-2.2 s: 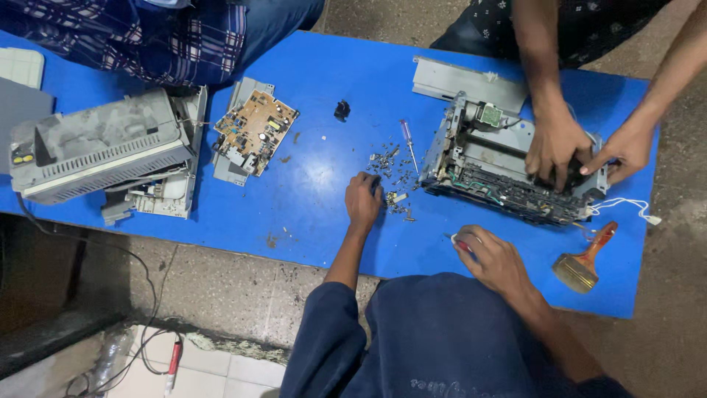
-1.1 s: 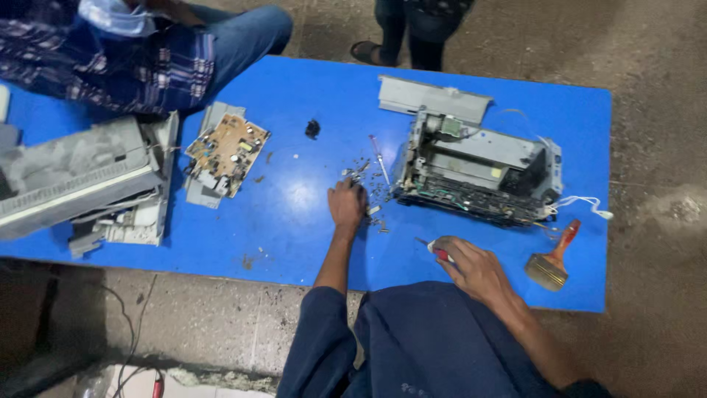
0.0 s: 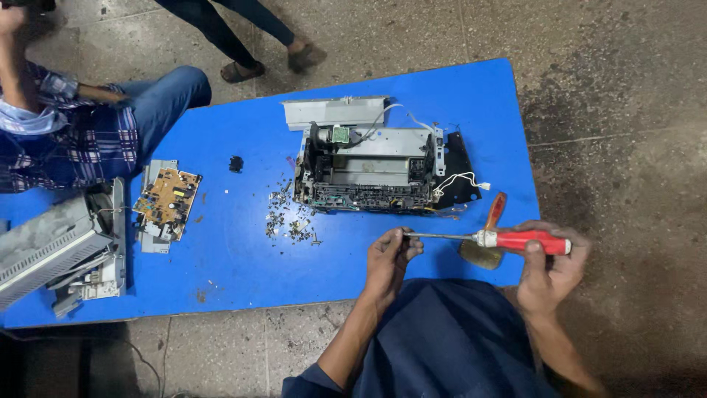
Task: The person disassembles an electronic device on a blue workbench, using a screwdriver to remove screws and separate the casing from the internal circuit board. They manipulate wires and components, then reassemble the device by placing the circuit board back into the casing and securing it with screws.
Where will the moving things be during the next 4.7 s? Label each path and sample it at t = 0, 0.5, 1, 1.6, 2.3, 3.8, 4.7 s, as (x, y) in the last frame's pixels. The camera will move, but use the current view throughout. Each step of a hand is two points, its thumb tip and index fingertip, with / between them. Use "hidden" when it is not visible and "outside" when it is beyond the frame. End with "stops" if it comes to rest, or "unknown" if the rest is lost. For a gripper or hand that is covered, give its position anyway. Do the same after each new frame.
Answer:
red and white handled screwdriver: (499, 239) (490, 239) (494, 239) (495, 237) (485, 206) (449, 192) (450, 190)
left hand: (398, 231)/(411, 233) (397, 225)/(408, 225) (399, 221)/(408, 216) (403, 220)/(411, 215) (435, 225)/(440, 211) (445, 204)/(445, 196) (447, 206)/(443, 199)
right hand: (532, 242)/(552, 236) (514, 243)/(539, 238) (517, 243)/(545, 238) (512, 243)/(547, 235) (477, 209)/(502, 196) (455, 202)/(452, 186) (448, 195)/(457, 182)

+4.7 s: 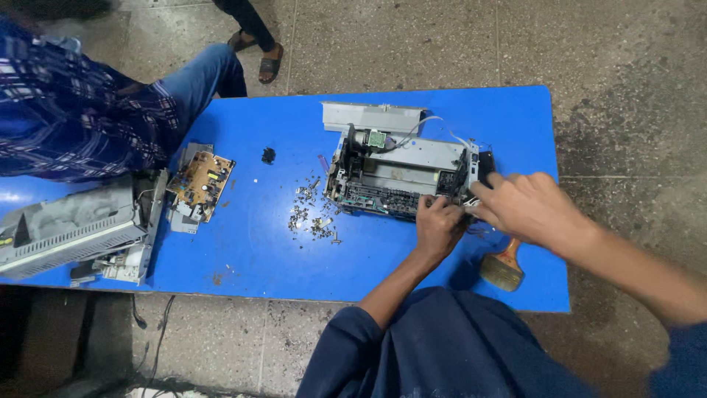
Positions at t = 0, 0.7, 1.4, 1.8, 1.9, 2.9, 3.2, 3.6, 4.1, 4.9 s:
red and white handled screwdriver: (477, 206) (476, 208) (475, 211) (476, 205) (478, 201) (487, 208) (492, 205) (485, 203) (539, 193) (518, 245)
left hand: (468, 222)/(465, 215) (475, 222)/(468, 210) (474, 226)/(468, 211) (471, 217)/(465, 209) (470, 214)/(474, 201) (480, 219)/(479, 206) (485, 219)/(483, 203) (465, 220)/(468, 201) (327, 230)/(326, 224) (330, 236)/(331, 230)
right hand: (475, 211)/(485, 199) (476, 209)/(485, 193) (485, 207)/(492, 194) (480, 201)/(491, 183) (479, 212)/(477, 180) (494, 207)/(504, 191) (500, 204)/(508, 187) (501, 215)/(496, 201) (538, 215)/(543, 198) (539, 256)/(558, 238)

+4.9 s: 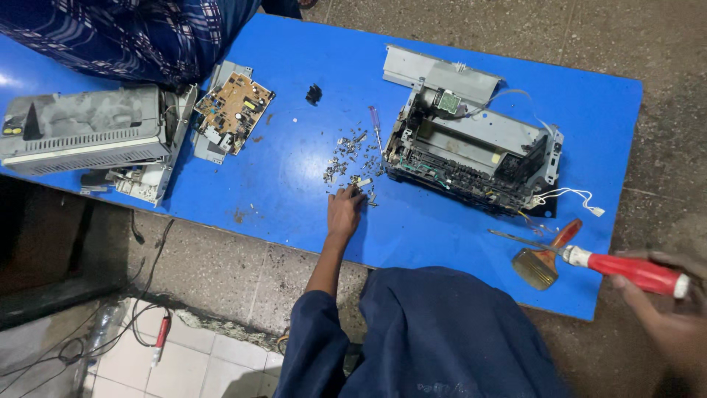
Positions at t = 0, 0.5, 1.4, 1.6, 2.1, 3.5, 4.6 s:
red and white handled screwdriver: (592, 261) (549, 250) (522, 235) (513, 233) (506, 230) (509, 225) (408, 149)
open printer chassis: (472, 151) (472, 151) (472, 151) (472, 151) (472, 151) (472, 151) (457, 144)
left hand: (362, 202)/(364, 197) (374, 211)/(374, 205) (366, 209)/(365, 208) (362, 216)/(356, 208) (362, 205)/(363, 201) (401, 222)/(403, 213) (400, 170)/(370, 141)
right hand: (615, 277)/(646, 264) (582, 257)/(611, 248) (558, 239)/(579, 236) (547, 237)/(569, 231) (534, 232)/(556, 221) (540, 230)/(565, 218) (410, 172)/(410, 141)

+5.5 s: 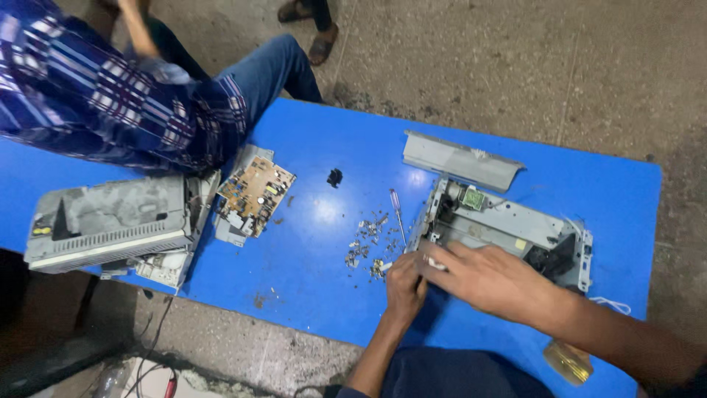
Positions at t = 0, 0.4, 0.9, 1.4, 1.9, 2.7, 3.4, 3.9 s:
open printer chassis: (503, 241) (515, 252) stops
left hand: (428, 270)/(431, 256) (431, 263)/(430, 256) (437, 262)/(431, 259) (434, 262)/(432, 259) (443, 262)/(440, 258) (474, 294)/(468, 286) (473, 291)/(481, 284) (471, 286)/(468, 286)
right hand: (451, 289)/(443, 268) (435, 265)/(431, 250) (434, 275)/(431, 252) (446, 275)/(443, 259) (447, 251)/(453, 242) (441, 277)/(432, 262) (447, 269)/(445, 261) (447, 269)/(441, 261)

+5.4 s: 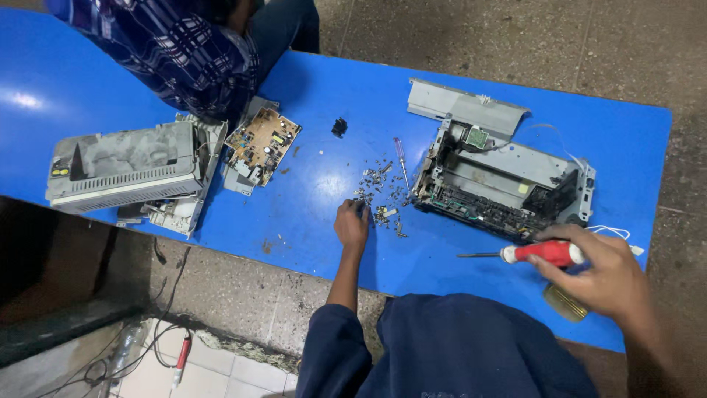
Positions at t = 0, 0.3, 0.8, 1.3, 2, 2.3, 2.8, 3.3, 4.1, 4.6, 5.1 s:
red and white handled screwdriver: (524, 254) (536, 268) (604, 287) (592, 275) (588, 258) (565, 227) (483, 142) (482, 132) (452, 155) (461, 140) (459, 151)
small screw: hidden hidden (486, 257) (470, 250) (464, 229) (452, 218) hidden hidden hidden hidden hidden
left hand: (367, 209)/(362, 204) (366, 208)/(362, 204) (478, 260)/(483, 259) (462, 249)/(463, 241) (458, 232)/(456, 223) (446, 224)/(443, 208) (415, 174)/(439, 173) (416, 171)/(434, 171) (441, 177)/(434, 164) (434, 172)/(431, 168) (433, 175)/(433, 168)
right hand: (531, 262)/(543, 235) (557, 282)/(573, 255) (650, 307)/(683, 284) (633, 291)/(664, 272) (627, 273)/(659, 252) (583, 233)/(639, 217) (472, 147)/(493, 106) (470, 139)/(486, 97) (441, 143)/(447, 119) (460, 148)/(452, 126) (457, 146)/(452, 136)

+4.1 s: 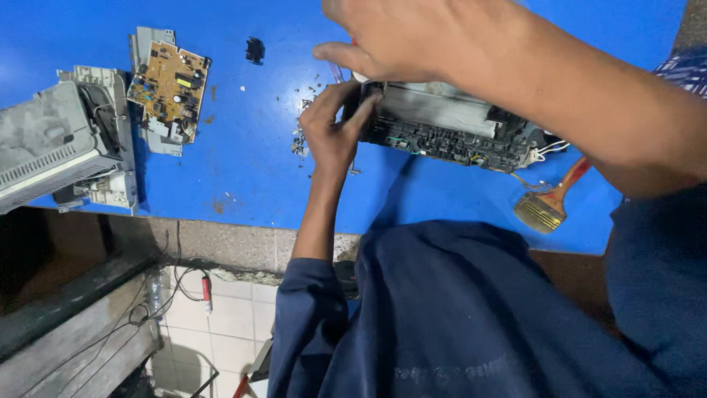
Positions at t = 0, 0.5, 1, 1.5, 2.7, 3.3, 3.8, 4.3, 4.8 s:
red and white handled screwdriver: (361, 76) (357, 55) (355, 77) (362, 84) (370, 84) (368, 78) (384, 81) (377, 77) (373, 70)
left hand: (370, 99)/(358, 84) (362, 94)/(356, 88) (362, 98)/(359, 87) (371, 95)/(364, 85) (381, 100)/(378, 87) (382, 100)/(383, 82) (398, 102)/(398, 87) (384, 101)/(384, 90) (376, 101)/(378, 87)
right hand: (337, 62)/(344, 16) (357, 70)/(340, 32) (347, 70)/(341, 52) (344, 62)/(365, 37) (369, 66)/(375, 50) (385, 69)/(371, 68) (396, 76)/(401, 60) (367, 67)/(397, 48) (362, 63)/(392, 32)

